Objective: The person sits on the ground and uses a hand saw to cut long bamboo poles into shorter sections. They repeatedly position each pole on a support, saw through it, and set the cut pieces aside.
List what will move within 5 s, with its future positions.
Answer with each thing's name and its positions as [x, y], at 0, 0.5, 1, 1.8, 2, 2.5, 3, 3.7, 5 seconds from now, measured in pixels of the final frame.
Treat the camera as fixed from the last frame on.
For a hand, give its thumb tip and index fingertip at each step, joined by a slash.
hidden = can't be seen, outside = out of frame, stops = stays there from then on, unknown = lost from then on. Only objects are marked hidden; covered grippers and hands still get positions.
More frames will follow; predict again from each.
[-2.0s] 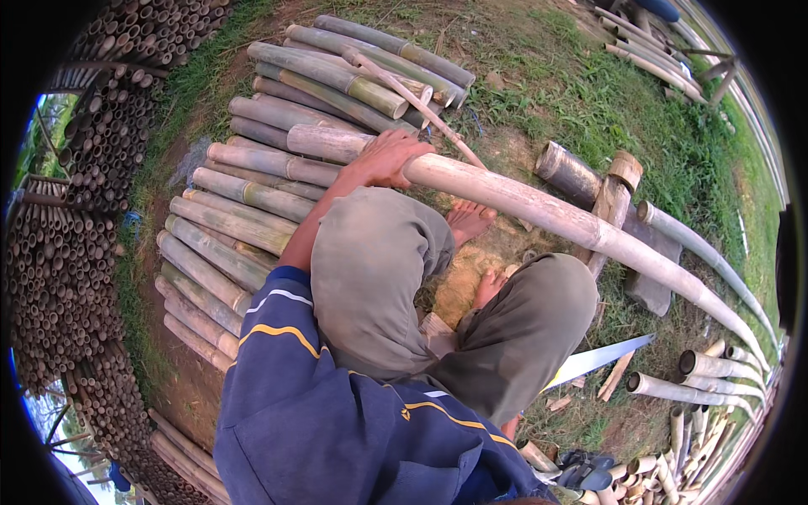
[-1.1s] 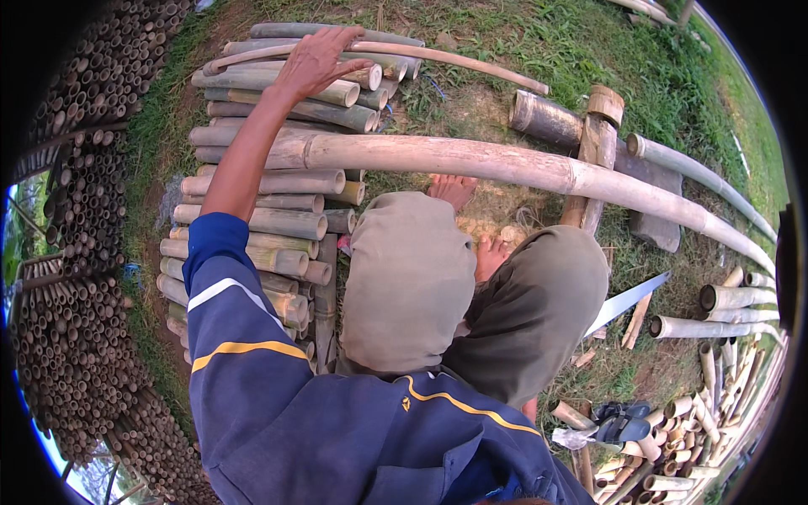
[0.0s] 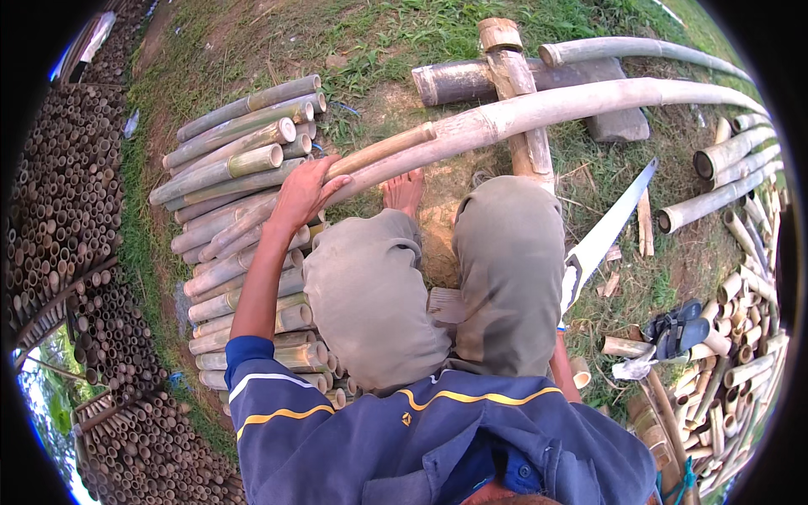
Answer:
long pale bamboo pole: [505, 119] [514, 115] [554, 102] [547, 103] [549, 105] [533, 109] [547, 103] [564, 103] [546, 107]
thin bamboo measuring stick: [322, 175] [319, 180] [354, 152] [345, 152] [354, 149] [344, 152] [354, 146] [365, 143] [354, 149]
hand saw with black and yellow handle: [603, 235] [600, 236] [603, 232] [638, 226] [565, 172] [529, 149] [515, 176] [503, 143] [602, 210]
left hand: [350, 182]/[337, 155] [407, 176]/[404, 127] [455, 153]/[454, 105] [457, 146]/[455, 93] [467, 143]/[460, 100] [470, 146]/[457, 103] [461, 142]/[454, 100] [460, 146]/[452, 103] [489, 134]/[469, 95]
right hand: [543, 265]/[556, 254] [524, 277]/[553, 253] [526, 280]/[555, 252] [594, 333]/[642, 301] [561, 279]/[592, 226] [543, 244]/[567, 190] [515, 256]/[536, 206] [497, 256]/[510, 212] [540, 263]/[559, 233]

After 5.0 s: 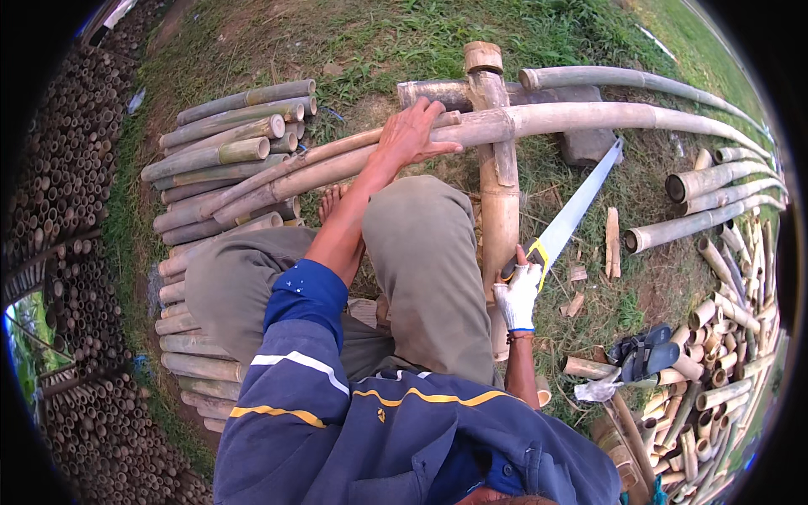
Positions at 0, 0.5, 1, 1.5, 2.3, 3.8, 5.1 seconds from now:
long pale bamboo pole: [511, 122] [491, 124] [491, 124] [491, 124] [516, 118] stops
hand saw with black and yellow handle: [564, 225] [563, 226] [563, 223] [557, 223] [622, 217] [474, 141] [466, 110]
left hand: [456, 146]/[442, 110] [452, 112]/[449, 95] [448, 113]/[445, 100] [444, 124]/[440, 113] [438, 152]/[429, 115] [445, 155]/[437, 112] [432, 151]/[425, 119]
right hand: [502, 275]/[521, 246] [495, 271]/[518, 239] [498, 272]/[518, 242] [490, 272]/[515, 243] [560, 301]/[620, 270] [486, 216]/[500, 182] [476, 187]/[489, 153]

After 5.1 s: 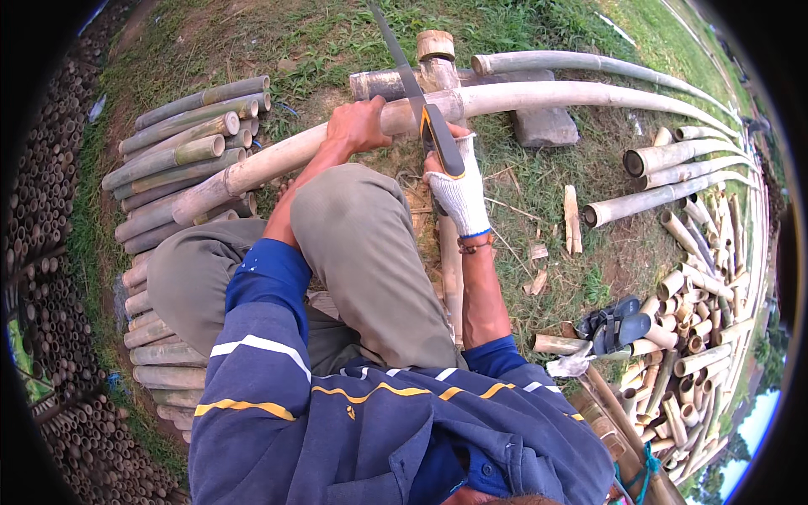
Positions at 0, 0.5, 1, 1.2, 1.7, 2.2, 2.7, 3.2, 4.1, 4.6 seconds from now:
long pale bamboo pole: [461, 104] [452, 105] [453, 109] [463, 102] [445, 100] [450, 106] [453, 100] stops
hand saw with black and yellow handle: [414, 95] [428, 156] [442, 218] [414, 100] [428, 184] [439, 213] [419, 148] [414, 107] [450, 204] [421, 123]
right hand: [426, 169]/[438, 135] [438, 238]/[453, 202] [454, 307]/[472, 277] [427, 164]/[436, 130] [443, 258]/[454, 223] [451, 314]/[468, 282] [438, 239]/[450, 203] [434, 186]/[441, 155] [467, 301]/[477, 275] [447, 204]/[457, 172]

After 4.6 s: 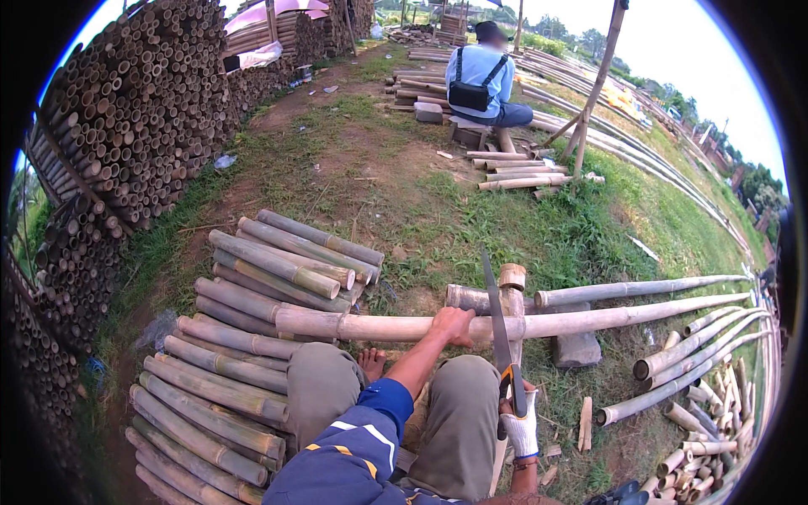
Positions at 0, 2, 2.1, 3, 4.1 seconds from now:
long pale bamboo pole: [524, 327] [562, 336] [560, 331] [517, 327] [517, 323]
hand saw with black and yellow handle: [501, 341] [503, 337] [501, 333] [500, 404] [496, 340]
right hand: [502, 403]/[515, 380] [481, 379]/[495, 357] [483, 369]/[499, 349] [501, 459]/[514, 444] [497, 396]/[511, 371]

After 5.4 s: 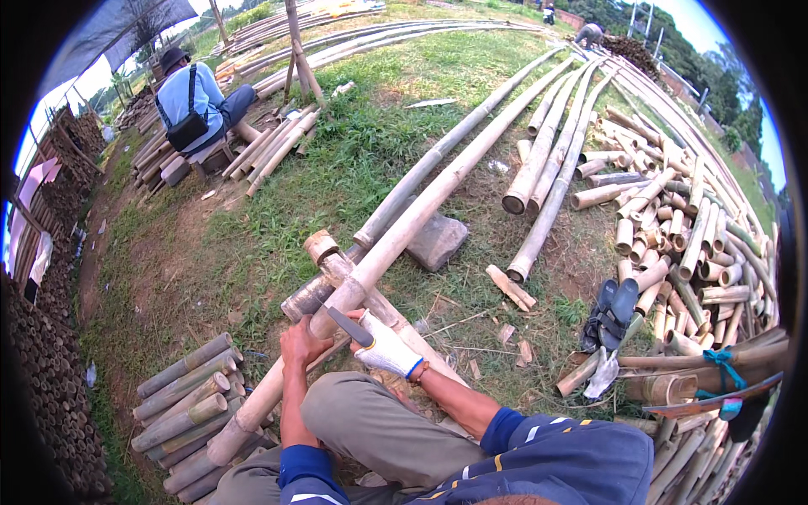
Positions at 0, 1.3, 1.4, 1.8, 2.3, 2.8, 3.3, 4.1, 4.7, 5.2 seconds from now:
long pale bamboo pole: [372, 268] [363, 274] [369, 280] [373, 274] [361, 283] [363, 281] [360, 282] [378, 271] stops
hand saw with black and yellow handle: [332, 313] [329, 310] [356, 330] [344, 309] [402, 371] [414, 377] [325, 310] [353, 326] stops
right hand: [357, 351]/[351, 321] [370, 350]/[361, 320] [407, 380]/[398, 349] [389, 360]/[379, 330] [448, 410]/[439, 387] [460, 422]/[451, 395] [367, 344]/[359, 318] [372, 361]/[367, 332] stops

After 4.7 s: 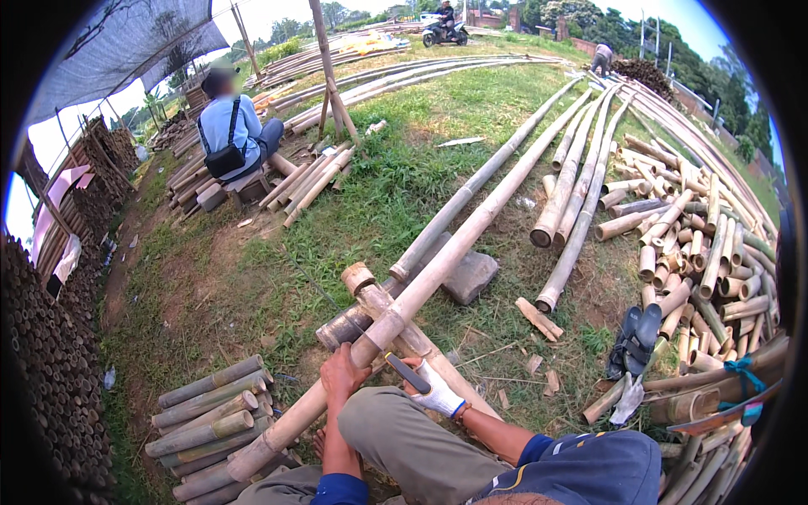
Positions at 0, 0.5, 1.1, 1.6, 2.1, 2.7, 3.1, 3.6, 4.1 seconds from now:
long pale bamboo pole: [410, 300] [414, 298] [410, 299] [427, 280] [405, 310] [400, 316] [395, 310] [400, 305] [391, 313]
hand saw with black and yellow handle: [383, 352] [385, 351] [383, 352] [369, 343] [376, 344] [440, 400] [365, 339] [363, 328] [408, 379]
right hand: [405, 388]/[401, 363] [405, 388]/[402, 363] [405, 386]/[400, 364] [386, 375]/[385, 350] [405, 379]/[399, 353] [492, 444]/[482, 416] [410, 376]/[399, 349] [408, 376]/[399, 349] [452, 418]/[442, 387]

